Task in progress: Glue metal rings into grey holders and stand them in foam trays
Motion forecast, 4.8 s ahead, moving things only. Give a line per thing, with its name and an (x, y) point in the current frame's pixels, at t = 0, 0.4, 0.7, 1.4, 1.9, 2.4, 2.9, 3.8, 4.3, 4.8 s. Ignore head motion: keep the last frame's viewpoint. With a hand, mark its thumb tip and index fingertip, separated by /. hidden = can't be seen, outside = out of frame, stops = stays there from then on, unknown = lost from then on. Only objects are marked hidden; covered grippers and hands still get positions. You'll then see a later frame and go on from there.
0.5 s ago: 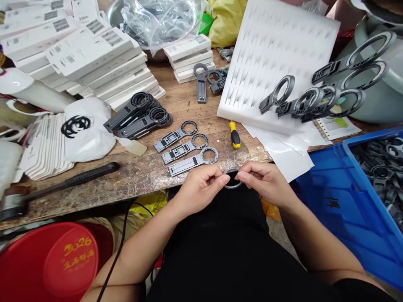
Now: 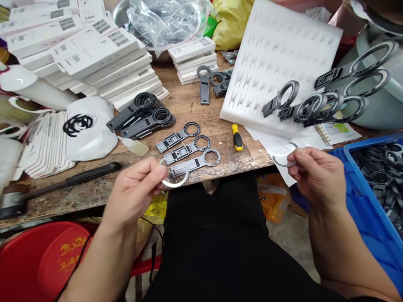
open silver metal ring: (285, 155) (209, 133) (202, 140) (203, 142) (200, 141) (202, 142) (202, 142) hidden hidden hidden
open silver metal ring: (176, 178) (204, 179) (203, 176) (199, 169) (196, 164) (191, 124) stops
left hand: (171, 165)/(164, 184) (204, 169)/(193, 182) (195, 161)/(186, 172) (194, 159)/(185, 171) (197, 158)/(184, 167) (181, 139)/(186, 130) (189, 141)/(191, 133) (183, 139)/(188, 132) (218, 113)/(222, 108) (251, 99)/(256, 98)
right hand: (287, 150)/(285, 159) (211, 133)/(202, 127) (197, 134)/(195, 136) (210, 132)/(203, 135) (202, 144)/(189, 144) (197, 122)/(196, 121) (197, 125)/(196, 122) (207, 132)/(197, 122) (243, 135)/(235, 133) (251, 140)/(243, 139)

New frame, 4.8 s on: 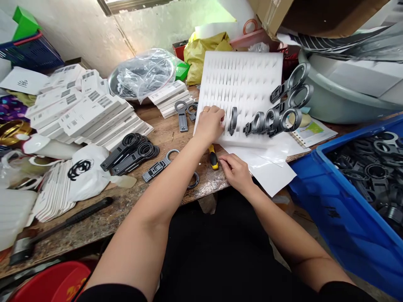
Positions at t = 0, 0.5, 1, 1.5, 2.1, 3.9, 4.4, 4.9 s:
open silver metal ring: hidden hidden (207, 141) (196, 160) (199, 162) stops
open silver metal ring: hidden hidden hidden hidden hidden (218, 100) (204, 124) (191, 147)
left hand: (217, 124)/(223, 122) (220, 121)/(224, 124) (204, 133)/(204, 135) (188, 159)/(184, 156) (179, 194)/(182, 185) (207, 97)/(208, 99) unknown
right hand: (222, 161)/(216, 160) (221, 161)/(216, 160) (223, 161)/(216, 160) (201, 157)/(201, 159) (201, 161)/(203, 161) (215, 154)/(210, 157) unknown

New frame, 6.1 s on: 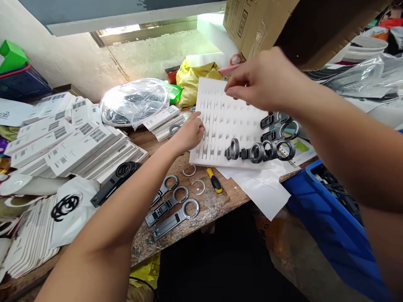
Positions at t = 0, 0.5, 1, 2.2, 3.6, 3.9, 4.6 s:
grey ring holder: (176, 219) (176, 219) (176, 219) (176, 219) (207, 175) (249, 117) (262, 112)
open silver metal ring: hidden hidden (215, 83) hidden (177, 162) stops
open silver metal ring: hidden (199, 137) (199, 135) (175, 134) (132, 249) stops
left hand: (200, 130)/(204, 131) (195, 132)/(199, 136) (201, 132)/(199, 133) (176, 130)/(171, 129) (169, 231)/(170, 221) (196, 220)/(201, 208) (211, 183)/(207, 162)
right hand: (227, 85)/(227, 100) (216, 107)/(220, 106) (218, 78)/(218, 79) (174, 167)/(172, 168) (227, 151)/(223, 145) (271, 78)/(261, 83) (273, 91)/(271, 93)

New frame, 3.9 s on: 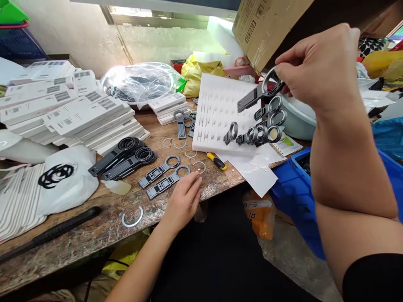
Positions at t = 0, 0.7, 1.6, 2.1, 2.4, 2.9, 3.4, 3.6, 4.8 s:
grey ring holder: (259, 92) (262, 102) (256, 105) stops
grey ring holder: (169, 182) (169, 182) (174, 178) (193, 147) (216, 129) (244, 107) (241, 107) stops
left hand: (199, 190)/(206, 178) (212, 163)/(209, 144) (175, 184)/(174, 178) (189, 160)/(189, 141) (215, 155)/(217, 139) (213, 159)/(217, 141) (200, 161)/(201, 143) (163, 176)/(163, 166) (206, 164)/(209, 146)
right hand: (279, 64)/(269, 70) (273, 85)/(270, 88) (193, 170)/(195, 173) (201, 134)/(198, 134) unknown

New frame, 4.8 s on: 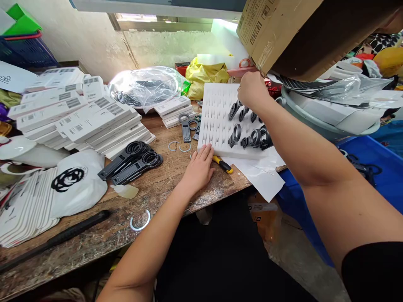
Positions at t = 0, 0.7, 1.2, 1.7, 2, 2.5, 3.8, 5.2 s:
grey ring holder: hidden hidden (140, 162) (171, 183) (184, 200) (180, 194) (179, 199) (179, 199)
grey ring holder: hidden hidden hidden (141, 169) (141, 169) (160, 168) (171, 182) (169, 186)
grey ring holder: hidden hidden hidden hidden hidden hidden (168, 165) (158, 179)
left hand: (212, 168)/(214, 150) (198, 171)/(197, 151) (150, 169)/(147, 154) (175, 179)/(180, 164) (193, 197)/(193, 181) (178, 193)/(176, 179) (164, 176)/(163, 163) (131, 200)/(119, 194)

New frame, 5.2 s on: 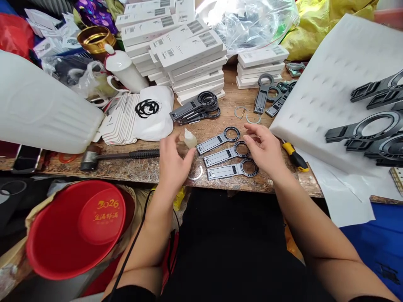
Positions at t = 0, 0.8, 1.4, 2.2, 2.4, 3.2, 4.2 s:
small translucent glue bottle: (190, 139) (264, 168) (283, 156) (264, 156) (263, 160) (266, 155) (282, 164)
left hand: (193, 149)/(185, 138) (262, 164)/(253, 156) (239, 176)/(244, 172) stops
right hand: (244, 137)/(241, 127) (268, 176)/(258, 165) (269, 157)/(272, 151) (251, 160)/(255, 153) (250, 164)/(253, 158) (252, 157)/(257, 153) (267, 167)/(271, 164)

